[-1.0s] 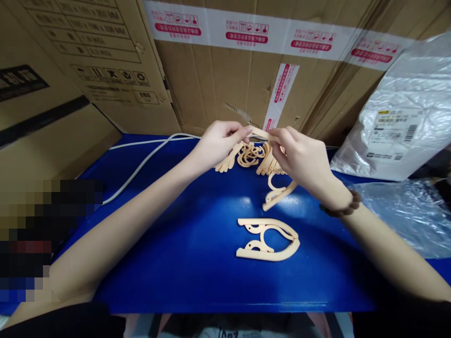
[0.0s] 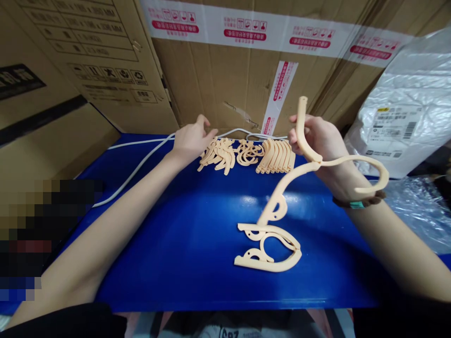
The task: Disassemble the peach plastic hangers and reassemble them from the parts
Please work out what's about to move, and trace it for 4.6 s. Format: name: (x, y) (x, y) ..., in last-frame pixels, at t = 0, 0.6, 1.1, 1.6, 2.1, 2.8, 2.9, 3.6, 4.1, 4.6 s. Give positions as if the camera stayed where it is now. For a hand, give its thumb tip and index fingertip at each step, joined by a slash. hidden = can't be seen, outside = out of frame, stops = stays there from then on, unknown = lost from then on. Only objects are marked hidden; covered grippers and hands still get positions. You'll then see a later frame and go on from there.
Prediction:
peach folding hanger: (316, 165) (253, 132) (252, 147) (261, 155) (248, 149) (308, 151) (300, 158) (253, 132) (268, 128) hidden
peach hanger hook: hidden hidden hidden hidden hidden (249, 135) (250, 144) hidden hidden hidden
left hand: (220, 131)/(214, 128) (259, 150)/(270, 137) (251, 162)/(257, 154) (255, 167)/(263, 160) (257, 121)/(242, 139) (248, 134)/(247, 146) (249, 142)/(248, 150) (256, 128)/(260, 137) (256, 132)/(259, 143) (209, 138)/(200, 146)
right hand: (300, 118)/(293, 120) (282, 135)/(279, 129) (287, 142)/(285, 141) (275, 146)/(276, 140) (250, 139)/(253, 147) (285, 114)/(281, 124) (289, 115)/(284, 122) (283, 127)/(281, 128) (277, 129)/(272, 141) (290, 148)/(286, 148)

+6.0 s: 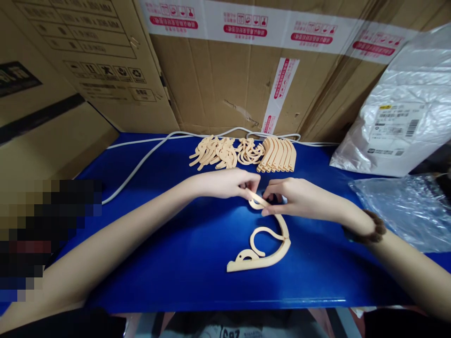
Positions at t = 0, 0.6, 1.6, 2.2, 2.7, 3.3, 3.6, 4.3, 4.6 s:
peach folding hanger: (271, 237) (269, 172) (292, 164) (244, 133) (244, 136) (246, 150) (241, 156) (241, 156) (246, 149)
curved peach hanger arm: hidden hidden hidden hidden hidden (292, 138) (290, 144) (289, 151) (289, 151)
left hand: (258, 198)/(252, 196) (245, 135)/(244, 148) (224, 126)/(218, 132) (248, 145)/(255, 136) (254, 141)/(268, 143) (253, 165)/(256, 162) (256, 159)/(259, 157) (255, 165)/(261, 160) (252, 158)/(263, 152)
right hand: (260, 209)/(266, 204) (261, 143)/(262, 143) (292, 109)/(292, 104) (273, 137)/(273, 129) (272, 130)/(271, 131) (285, 130)/(283, 139) (288, 136)/(287, 145) (284, 143)/(284, 139) (284, 141)/(284, 141)

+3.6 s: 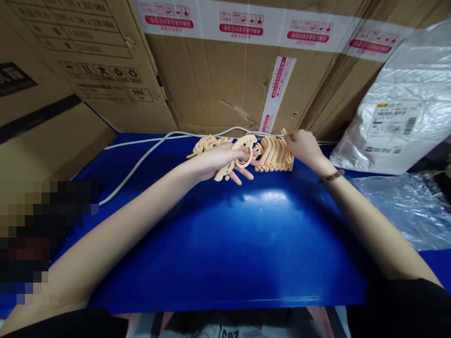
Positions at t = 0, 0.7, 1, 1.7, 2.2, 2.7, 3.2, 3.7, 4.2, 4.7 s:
peach folding hanger: (238, 155) (239, 155) (244, 148) (251, 149) (257, 133) (266, 106) (308, 131) (282, 115) (256, 123) (259, 128)
left hand: (254, 158)/(257, 156) (252, 164)/(259, 159) (250, 157)/(261, 151) (260, 158)/(268, 151) unknown
right hand: (286, 135)/(286, 144) (282, 142)/(282, 138) (282, 140)/(282, 140) (283, 141)/(283, 148) (272, 126)/(268, 143) (278, 107)/(270, 111) (297, 101)/(282, 110) (309, 101)/(323, 93) (269, 127)/(269, 130) (266, 135)/(260, 144)

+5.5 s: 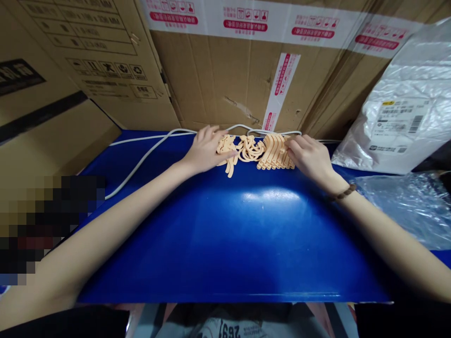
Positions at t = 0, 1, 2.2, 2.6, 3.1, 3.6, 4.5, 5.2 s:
left hand: (235, 152)/(227, 133) (232, 175)/(239, 137) (250, 204)/(246, 177) unknown
right hand: (290, 147)/(286, 149) (281, 169)/(268, 168) (256, 203)/(252, 180) (256, 203)/(253, 180) (256, 202)/(252, 180) (256, 202)/(252, 180) (256, 202)/(251, 182) (252, 150)/(257, 149)

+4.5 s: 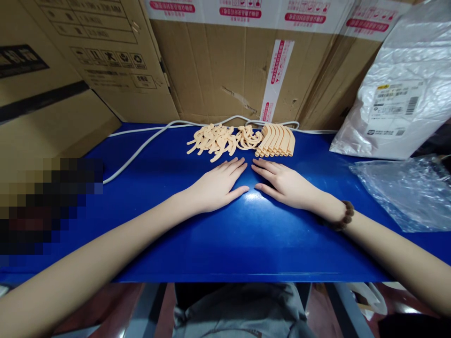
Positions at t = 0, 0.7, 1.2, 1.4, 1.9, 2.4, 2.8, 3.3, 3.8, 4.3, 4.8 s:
peach hanger hook: hidden (246, 136) (247, 128) (248, 128) (259, 177) (255, 168) (256, 172) (281, 156) (303, 137) (285, 161) (277, 161)
curved peach hanger arm: hidden hidden hidden hidden hidden hidden hidden hidden (281, 163) (278, 182) (226, 181)
left hand: (250, 189)/(246, 165) (249, 187)/(247, 165) (249, 188)/(247, 165) (246, 172)/(242, 145) (244, 165)/(246, 173) (243, 166)/(242, 170) (254, 193)/(252, 190) (251, 191)/(253, 183) (247, 187)/(256, 176) (262, 209)/(266, 201) (243, 182)/(223, 175)
right hand: (255, 187)/(250, 168) (250, 138)/(255, 138) (252, 130)/(252, 134) (255, 138)/(255, 140) (266, 180)/(267, 180) (267, 178)/(258, 166) (265, 176)/(258, 165) (279, 156)/(273, 165) (303, 138)/(292, 149) (282, 150)/(286, 163) (272, 162)/(275, 171)

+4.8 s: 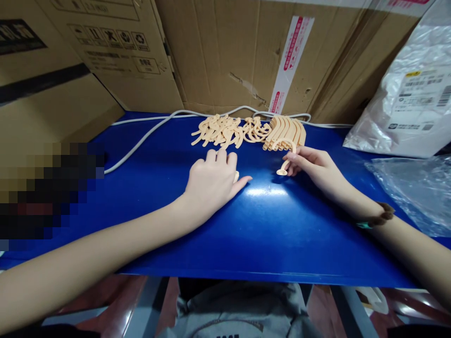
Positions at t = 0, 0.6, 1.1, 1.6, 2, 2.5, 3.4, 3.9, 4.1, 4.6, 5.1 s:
peach hanger hook: (289, 155) (283, 158) (270, 150) (272, 152) (278, 150) (274, 152) (273, 152) (274, 150) (275, 151) stops
curved peach hanger arm: (233, 175) (221, 178) (223, 175) (232, 172) (236, 171) (236, 172) (232, 170) stops
left hand: (250, 177)/(229, 169) (243, 180)/(242, 179) (247, 180)/(247, 174) (253, 174)/(248, 175) (258, 175)/(251, 178) (259, 176)/(253, 179) (259, 176)/(254, 174) (259, 174)/(252, 175) (258, 176)/(252, 178) (257, 179)/(253, 173) (255, 178)/(251, 174)
right hand: (284, 156)/(285, 166) (279, 165)/(273, 161) (268, 159)/(263, 154) (270, 158)/(269, 153) (274, 158)/(277, 151) (273, 160)/(270, 138) (270, 162)/(270, 141) (272, 161)/(272, 140) (271, 163)/(271, 142) (270, 162)/(275, 141) (271, 163)/(275, 140)

